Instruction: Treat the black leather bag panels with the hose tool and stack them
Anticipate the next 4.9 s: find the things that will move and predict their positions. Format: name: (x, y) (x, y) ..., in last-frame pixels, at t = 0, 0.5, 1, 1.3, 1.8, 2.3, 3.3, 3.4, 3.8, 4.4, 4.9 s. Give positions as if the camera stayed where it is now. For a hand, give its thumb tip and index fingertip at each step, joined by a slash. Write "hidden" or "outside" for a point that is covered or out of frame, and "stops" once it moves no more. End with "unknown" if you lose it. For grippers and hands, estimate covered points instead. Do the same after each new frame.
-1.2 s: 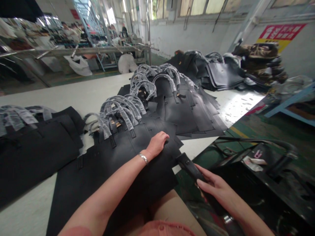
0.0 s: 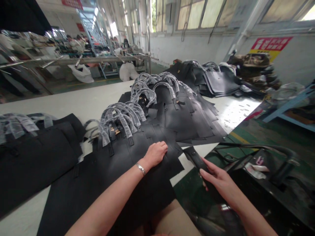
black hose tool: (203, 170) (203, 171) (203, 170) (196, 167) (197, 158) (193, 151) (169, 133) (171, 134) (169, 129) (159, 130) (149, 147)
black leather bag panel with clasp strap: (107, 189) (108, 184) (108, 186) (110, 186) (109, 186) (109, 186) (114, 192) stops
left hand: (167, 150)/(166, 151) (179, 151)/(176, 152) (173, 139)/(176, 139) (170, 142)/(174, 138) (174, 144)/(176, 143) (172, 148)/(174, 147) (158, 159)/(158, 150) (158, 159)/(158, 150) (158, 158)/(157, 149) (158, 158)/(157, 149) (133, 185)/(128, 166)
right hand: (198, 168)/(197, 156) (203, 172)/(202, 162) (200, 168)/(199, 158) (190, 160)/(186, 154) (193, 153)/(191, 146) (185, 142)/(183, 138) (161, 128)/(162, 128) (162, 129)/(163, 129) (159, 125)/(160, 122) (152, 126)/(154, 125) (143, 151)/(149, 142)

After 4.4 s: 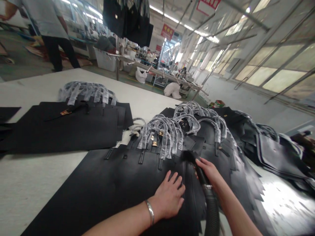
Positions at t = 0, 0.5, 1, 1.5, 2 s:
black hose tool: (200, 170) (189, 185) (171, 192) (167, 197) (152, 203)
black leather bag panel with clasp strap: (125, 195) (125, 195) (125, 195) (120, 228) outside
left hand: (187, 201)/(187, 188) (153, 213)/(157, 186) outside/(160, 208) outside/(165, 214) outside/(156, 226)
right hand: (196, 162)/(195, 160) (188, 190)/(186, 176) (166, 188)/(165, 177) (160, 193)/(161, 177) (144, 202)/(148, 182)

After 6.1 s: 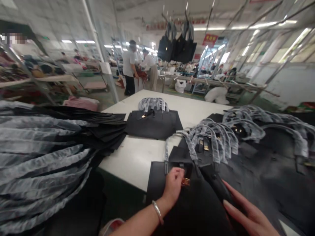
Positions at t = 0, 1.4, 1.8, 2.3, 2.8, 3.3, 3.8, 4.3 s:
black hose tool: hidden (198, 199) (189, 188) (172, 181) (220, 191) (231, 180) (257, 202) (237, 208)
black leather bag panel with clasp strap: (185, 206) (183, 216) (181, 208) (172, 207) (186, 214) (185, 209) (152, 180) (182, 208)
left hand: (186, 172)/(186, 179) (155, 172)/(151, 169) (157, 167)/(154, 164) (163, 171)/(164, 165) (164, 181)/(165, 174) (163, 179)/(164, 175) (184, 139)/(184, 135) (191, 197)/(193, 188)

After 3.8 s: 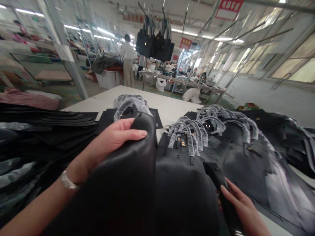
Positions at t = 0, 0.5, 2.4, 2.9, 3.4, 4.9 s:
black hose tool: (220, 184) (206, 193) (161, 171) (147, 177) (178, 158) (191, 173)
black leather bag panel with clasp strap: (121, 190) (160, 206) (156, 200) (157, 199) hidden (160, 194)
left hand: (159, 138)/(159, 133) (169, 192)/(172, 182) (168, 196)/(168, 196) (168, 198)/(170, 193) unknown
right hand: (220, 185)/(221, 178) (209, 198)/(206, 184) (158, 170)/(160, 162) (145, 178)/(142, 170) (175, 159)/(178, 151) (192, 180)/(192, 170)

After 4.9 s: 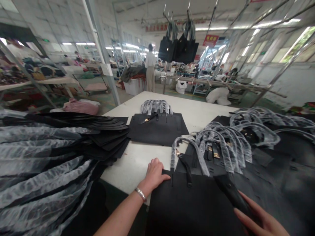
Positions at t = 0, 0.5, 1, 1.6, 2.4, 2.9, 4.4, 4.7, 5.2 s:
black hose tool: (233, 195) (248, 207) (265, 220) (272, 225) (271, 217) (268, 211) (281, 202) (245, 206) (234, 198)
black leather bag panel with clasp strap: (190, 210) (191, 194) (152, 139) (148, 138) stops
black leather bag panel with wrapped handle: hidden hidden (225, 204) (225, 204) (228, 217) (227, 214) (234, 213) (229, 217) (223, 216)
left hand: (170, 177)/(164, 170) (181, 166)/(176, 165) (164, 116)/(161, 108) (220, 231)/(222, 200) (226, 191)/(228, 189) (229, 176)/(229, 178) (228, 192)/(233, 193) (217, 221)/(224, 217) (219, 221)/(225, 218)

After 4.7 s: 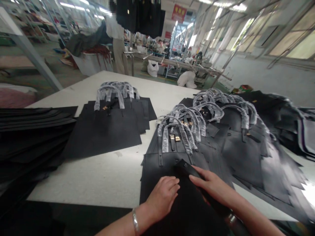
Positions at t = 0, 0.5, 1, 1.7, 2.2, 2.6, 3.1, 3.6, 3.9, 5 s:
black hose tool: (195, 176) (188, 172) (181, 177) (178, 178) (174, 176) (169, 170) (172, 165) (167, 166) (177, 154) (188, 184)
black leather bag panel with wrapped handle: (180, 195) (175, 196) (171, 198) (172, 197) (172, 197) (168, 196) (168, 197) (168, 197) (169, 200) (174, 208)
left hand: (176, 194)/(181, 189) (177, 194)/(182, 190) (158, 163)/(163, 161) (160, 165)/(161, 165) (154, 154)/(155, 154) (150, 154)/(153, 154) (151, 153)/(153, 153) (150, 153)/(153, 153) (154, 157)/(156, 156) (157, 163)/(157, 165)
right hand: (191, 176)/(186, 168) (182, 170)/(179, 163) (180, 182)/(177, 167) (177, 185)/(175, 170) (171, 177)/(168, 167) (163, 170)/(161, 170) (167, 164)/(164, 159) (161, 166)/(160, 166) (170, 154)/(170, 147) (189, 196)/(188, 176)

